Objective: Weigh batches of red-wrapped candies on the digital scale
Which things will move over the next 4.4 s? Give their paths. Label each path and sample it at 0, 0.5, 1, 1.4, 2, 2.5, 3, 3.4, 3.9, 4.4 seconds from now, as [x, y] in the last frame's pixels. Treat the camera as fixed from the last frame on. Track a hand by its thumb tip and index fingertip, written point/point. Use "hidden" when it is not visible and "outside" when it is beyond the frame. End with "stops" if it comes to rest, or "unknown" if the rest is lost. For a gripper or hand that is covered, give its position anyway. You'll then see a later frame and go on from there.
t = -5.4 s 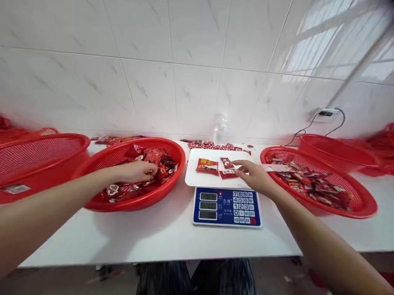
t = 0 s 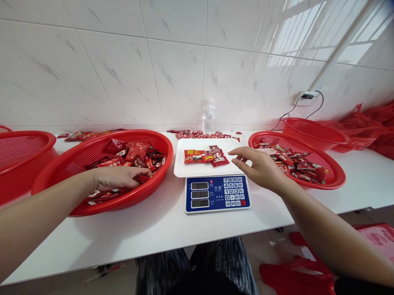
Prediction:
red candy packet with white label: [220, 161] [220, 161] [220, 161] [220, 161] [220, 161] [220, 161] [220, 161] [215, 161] [209, 157] [252, 132]
dark red and black candy: hidden [135, 154] [190, 140] [195, 125] [216, 143] [213, 138] [199, 139] [147, 123] [158, 129] [158, 132]
small red and white candy: hidden [142, 163] [201, 147] [202, 151] stops
left hand: [139, 190]/[152, 185] [139, 166]/[147, 158] [197, 145]/[199, 138] [204, 134]/[200, 129] [206, 144]/[205, 141] [159, 152]/[158, 150] [201, 145]/[203, 141] [155, 125]/[156, 127] [166, 133]/[165, 135] [167, 135]/[166, 138]
right hand: [235, 161]/[228, 156] [235, 161]/[228, 157] [237, 166]/[230, 160] [240, 162]/[233, 155] [229, 144]/[226, 143] [223, 139]/[220, 138] [214, 138]/[209, 134] [208, 160]/[208, 144] [203, 163]/[203, 150] [244, 135]/[247, 129]

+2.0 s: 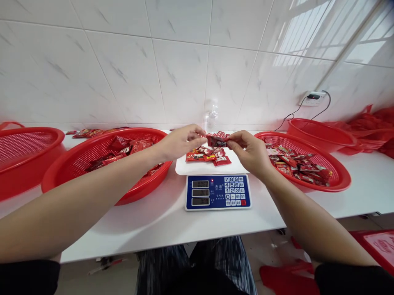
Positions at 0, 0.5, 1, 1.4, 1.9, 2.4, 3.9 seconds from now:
red candy packet with white label: [222, 160] [222, 160] [222, 160] [216, 160] [210, 156] [254, 131] hidden
dark red and black candy: [217, 141] [215, 137] [200, 137] [150, 120] [160, 126] [160, 129] [167, 129]
left hand: [207, 142]/[206, 139] [161, 149]/[160, 147] [202, 143]/[204, 139] [157, 122]/[159, 125] [168, 131]/[167, 133] [169, 133]/[169, 135] [171, 135]/[171, 139]
right hand: [230, 143]/[227, 141] [224, 138]/[221, 137] [215, 137]/[210, 133] [209, 158]/[209, 143] [204, 162]/[204, 148] [246, 134]/[249, 128] [264, 137]/[266, 131]

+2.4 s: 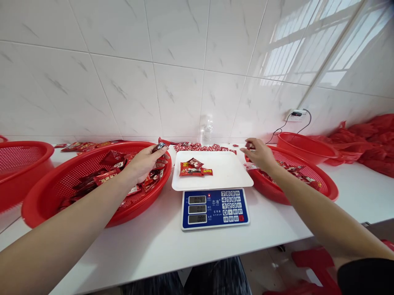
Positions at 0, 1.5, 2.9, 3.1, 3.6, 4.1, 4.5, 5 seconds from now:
dark red and black candy: [161, 146] [167, 145] [200, 170] [214, 172] [214, 172] hidden hidden hidden
small dark red candy: hidden hidden hidden hidden hidden hidden [125, 153] [195, 154]
left hand: [169, 149]/[168, 151] [171, 151]/[170, 154] [173, 169]/[173, 168] [133, 179]/[128, 170] [119, 181]/[120, 176] [119, 203]/[125, 188] [140, 161]/[139, 155] [208, 158]/[201, 150]
right hand: [241, 149]/[244, 143] [259, 151]/[259, 145] [204, 170]/[202, 161] [216, 169]/[216, 157] [213, 180]/[208, 166] [212, 184]/[206, 172] [209, 181]/[203, 170] [208, 163]/[208, 155]

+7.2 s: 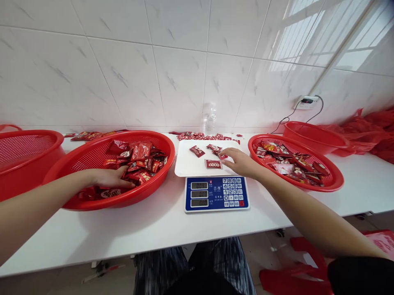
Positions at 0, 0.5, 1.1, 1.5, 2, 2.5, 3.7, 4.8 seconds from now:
bright red candy packet: hidden hidden hidden hidden [229, 145] [226, 159] [231, 160] [231, 160]
red candy wrapper with gold print: hidden hidden hidden [162, 136] [188, 158] [201, 145] [206, 154] [206, 154]
left hand: [135, 183]/[127, 170] [137, 181]/[127, 169] [126, 171]/[134, 167] [163, 147]/[167, 145] [200, 146]/[198, 144] [205, 133]/[201, 135] [183, 125]/[182, 125] unknown
right hand: [222, 161]/[218, 156] [219, 165]/[214, 158] [220, 166]/[215, 160] [205, 159]/[201, 150] [228, 148]/[226, 144] [230, 154]/[229, 147] [231, 148]/[231, 141] [247, 170]/[245, 158]

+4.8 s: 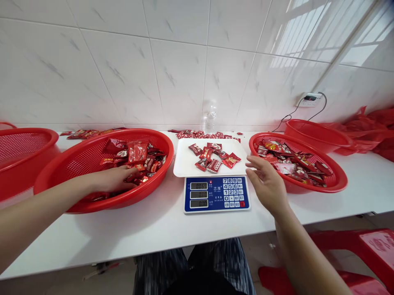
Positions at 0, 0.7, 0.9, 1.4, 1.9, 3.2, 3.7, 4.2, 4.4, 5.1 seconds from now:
small red candy: hidden hidden hidden [159, 149] [188, 155] [188, 157] [189, 156] [186, 151] [181, 149] [180, 150]
right hand: [248, 171]/[246, 158] [270, 191]/[268, 180] [270, 191]/[267, 182] [266, 192]/[263, 184] [266, 193]/[263, 185] [261, 195]/[259, 187] [259, 195]/[257, 186] stops

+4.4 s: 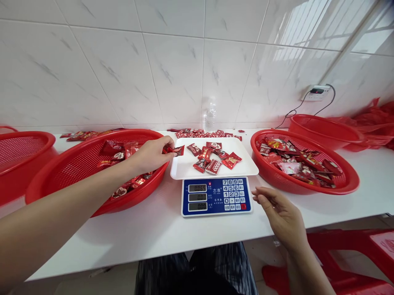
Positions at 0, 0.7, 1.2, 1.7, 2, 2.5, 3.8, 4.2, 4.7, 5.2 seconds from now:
small red candy: [177, 151] [176, 152] [141, 154] hidden hidden hidden hidden hidden hidden hidden
small red and white candy: hidden hidden hidden hidden hidden [102, 152] [190, 147] [192, 151] stops
dark red and black candy: [222, 154] [222, 154] [222, 154] [222, 154] [222, 154] [222, 154] [220, 149] [233, 142] [219, 138] [181, 135]
left hand: [177, 154]/[173, 152] [175, 156]/[171, 154] [144, 146]/[143, 151] [109, 200]/[112, 192] [112, 199]/[107, 193] [113, 153]/[110, 152] [197, 147]/[190, 146] [202, 147]/[201, 148] [187, 134]/[192, 135] [179, 126]/[182, 129]
right hand: [259, 198]/[256, 189] [259, 199]/[256, 190] [259, 201]/[257, 192] [258, 201]/[256, 193] [256, 199]/[252, 191] [257, 198]/[253, 190] [220, 151]/[220, 148] [234, 145]/[231, 141] [220, 143]/[220, 136] [199, 144]/[196, 135]

